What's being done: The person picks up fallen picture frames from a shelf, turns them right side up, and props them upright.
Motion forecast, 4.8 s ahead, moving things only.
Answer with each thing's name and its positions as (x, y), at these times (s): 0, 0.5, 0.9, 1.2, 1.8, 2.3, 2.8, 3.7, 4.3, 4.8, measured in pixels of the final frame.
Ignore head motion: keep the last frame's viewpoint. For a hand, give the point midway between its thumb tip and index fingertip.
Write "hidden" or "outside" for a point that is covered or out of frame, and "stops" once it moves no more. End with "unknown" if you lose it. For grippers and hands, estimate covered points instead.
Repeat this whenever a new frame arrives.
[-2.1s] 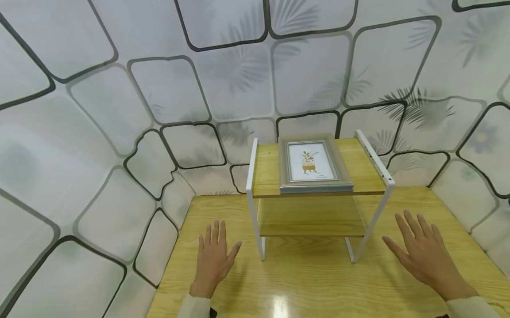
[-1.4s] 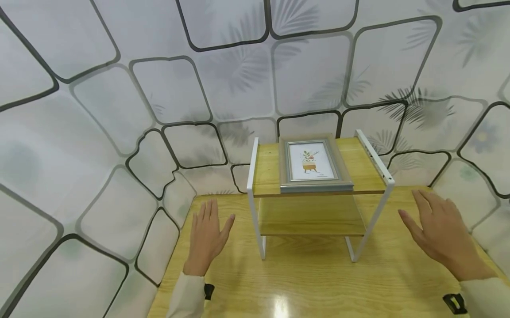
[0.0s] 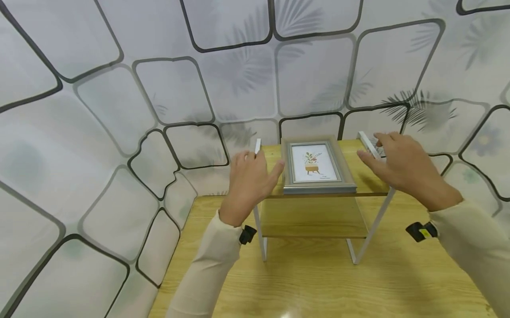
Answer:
silver picture frame with plant print: (315, 163) (314, 164) (315, 163) (314, 160) (314, 143) (317, 131) (319, 128) stops
left hand: (273, 162) (285, 176) (284, 176) (285, 173) (290, 157) (287, 143) stops
right hand: (367, 145) (341, 171) (341, 169) (339, 168) (339, 150) (345, 139) (347, 134) (350, 136) (352, 105) (303, 99)

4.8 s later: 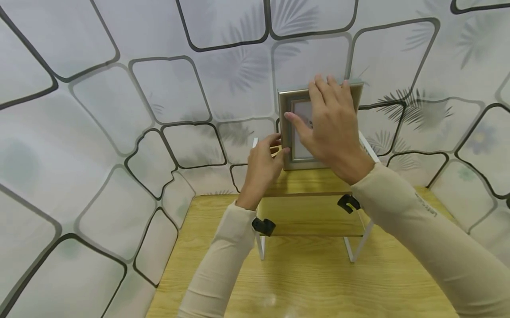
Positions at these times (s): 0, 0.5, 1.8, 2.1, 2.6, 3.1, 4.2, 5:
left hand: (285, 140) (286, 142) (303, 156) (307, 157) (313, 157) (308, 153) (313, 163) (312, 164)
right hand: (299, 98) (298, 99) (301, 97) (306, 95) (311, 95) (315, 93) (320, 92) (320, 91)

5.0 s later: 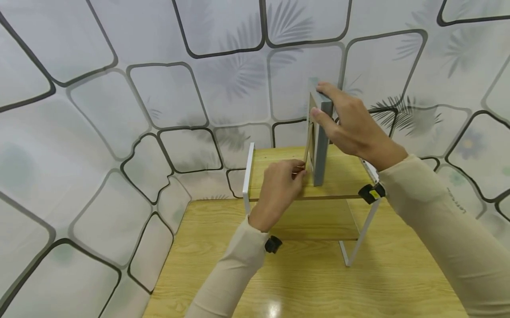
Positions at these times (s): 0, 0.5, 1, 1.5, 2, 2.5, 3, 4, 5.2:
silver picture frame with plant print: (319, 133) (312, 133) (305, 136) (299, 137) (297, 138) (297, 138) (296, 136) (298, 139) (301, 138)
left hand: (307, 168) (294, 167) (280, 167) (275, 171) (274, 171) (275, 160) (304, 165) (305, 166) (292, 165)
right hand: (314, 97) (302, 100) (288, 103) (277, 107) (273, 109) (276, 100) (277, 83) (281, 89) (298, 88)

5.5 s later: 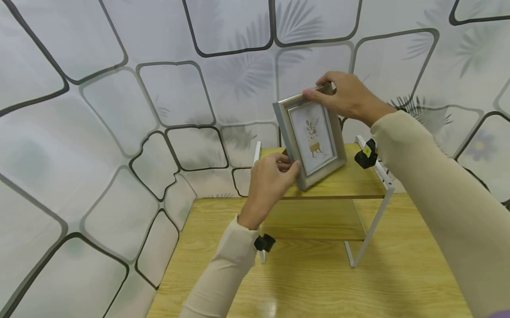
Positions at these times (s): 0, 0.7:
right hand: (311, 88) (322, 87)

